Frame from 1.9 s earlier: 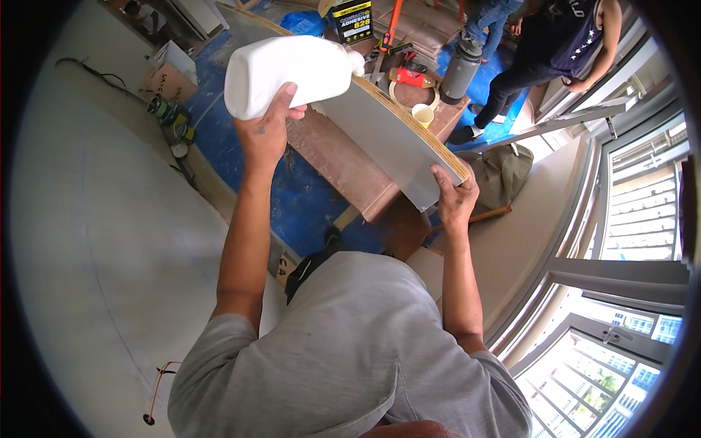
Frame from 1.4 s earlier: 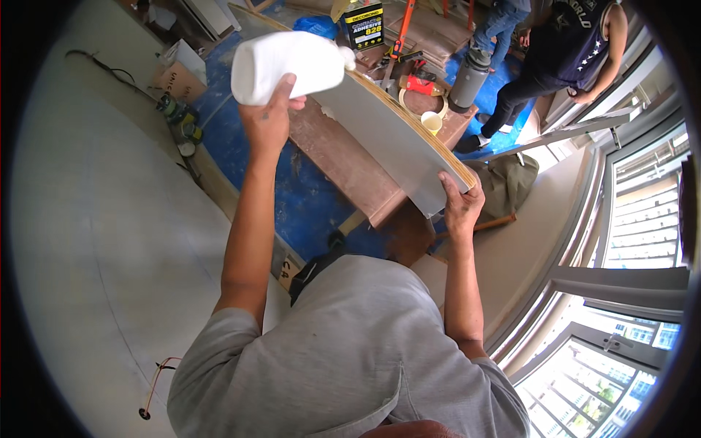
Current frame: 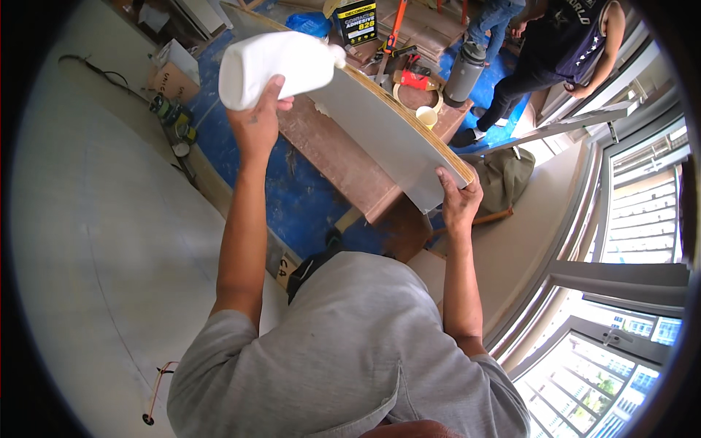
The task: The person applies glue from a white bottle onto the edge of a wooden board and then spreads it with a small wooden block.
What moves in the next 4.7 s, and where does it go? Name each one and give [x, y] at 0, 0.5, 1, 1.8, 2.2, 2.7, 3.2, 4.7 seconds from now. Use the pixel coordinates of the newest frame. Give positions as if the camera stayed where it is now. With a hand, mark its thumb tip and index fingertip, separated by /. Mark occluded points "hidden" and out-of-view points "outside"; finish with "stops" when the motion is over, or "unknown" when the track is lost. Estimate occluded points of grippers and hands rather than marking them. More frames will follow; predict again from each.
white plastic glue bottle: [279, 68] [281, 64] [289, 55] [264, 53] [274, 68] [273, 66] [267, 55] [245, 52]
left hand: [280, 78]/[271, 67] [279, 71]/[275, 65] [290, 66]/[284, 59] [267, 64]/[263, 57] [271, 76]/[264, 65] [270, 75]/[265, 65] [274, 66]/[269, 59] [229, 61]/[235, 58]

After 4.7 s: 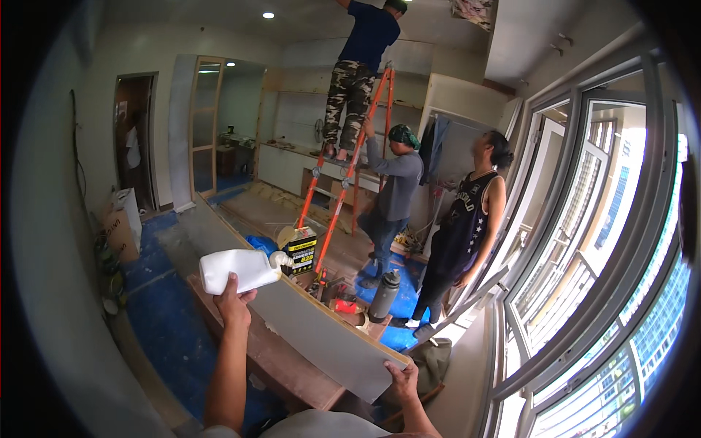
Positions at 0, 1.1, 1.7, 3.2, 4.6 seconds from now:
white plastic glue bottle: [241, 269] [261, 270] [262, 265] [252, 271] [251, 255]
left hand: [231, 272]/[229, 270] [261, 275]/[259, 273] [266, 276]/[263, 273] [251, 277]/[246, 268] [252, 262]/[249, 260]

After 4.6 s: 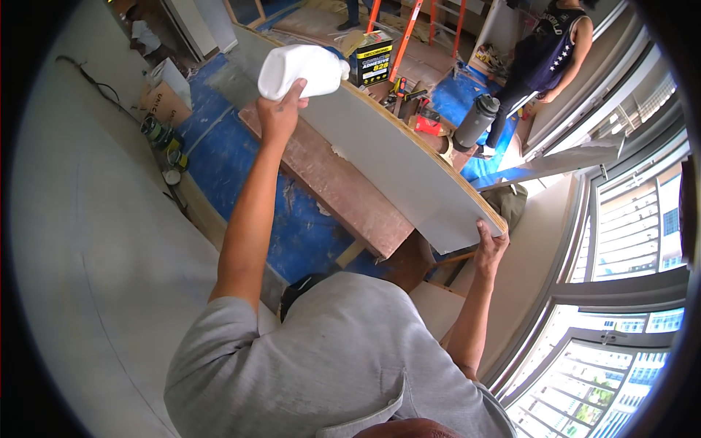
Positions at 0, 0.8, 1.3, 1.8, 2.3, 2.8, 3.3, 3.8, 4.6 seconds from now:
white plastic glue bottle: [301, 71] [298, 73] [293, 79] [270, 106] [291, 173] [277, 134] [267, 70] [273, 65] [287, 67]
left hand: [303, 79]/[300, 78] [300, 84]/[296, 79] [292, 86]/[287, 85] [249, 124]/[264, 119] [277, 179]/[288, 174] [262, 146]/[274, 140] [267, 74]/[262, 69] [273, 70]/[268, 63] [285, 73]/[283, 67]
right hand: [479, 221]/[484, 216] [480, 219]/[484, 216] [481, 218]/[486, 212] [487, 219]/[491, 211] [491, 222]/[495, 219] [493, 231]/[496, 226] [488, 231]/[493, 229] stops

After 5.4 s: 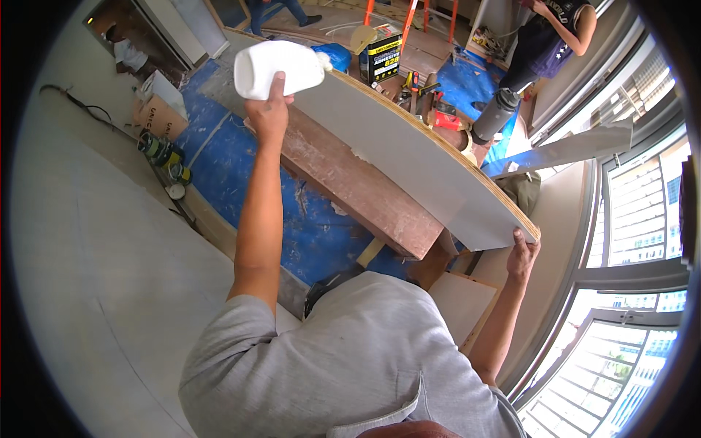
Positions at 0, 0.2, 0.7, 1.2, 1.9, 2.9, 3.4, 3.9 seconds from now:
white plastic glue bottle: [280, 69] [288, 72] [289, 72] [287, 73] [304, 84] [306, 84] [240, 83] [273, 67]
left hand: [280, 74]/[277, 72] [289, 77]/[285, 72] [291, 76]/[286, 71] [288, 79]/[280, 71] [305, 87]/[298, 80] [306, 90]/[300, 83] [232, 87]/[234, 86] [274, 70]/[271, 68]

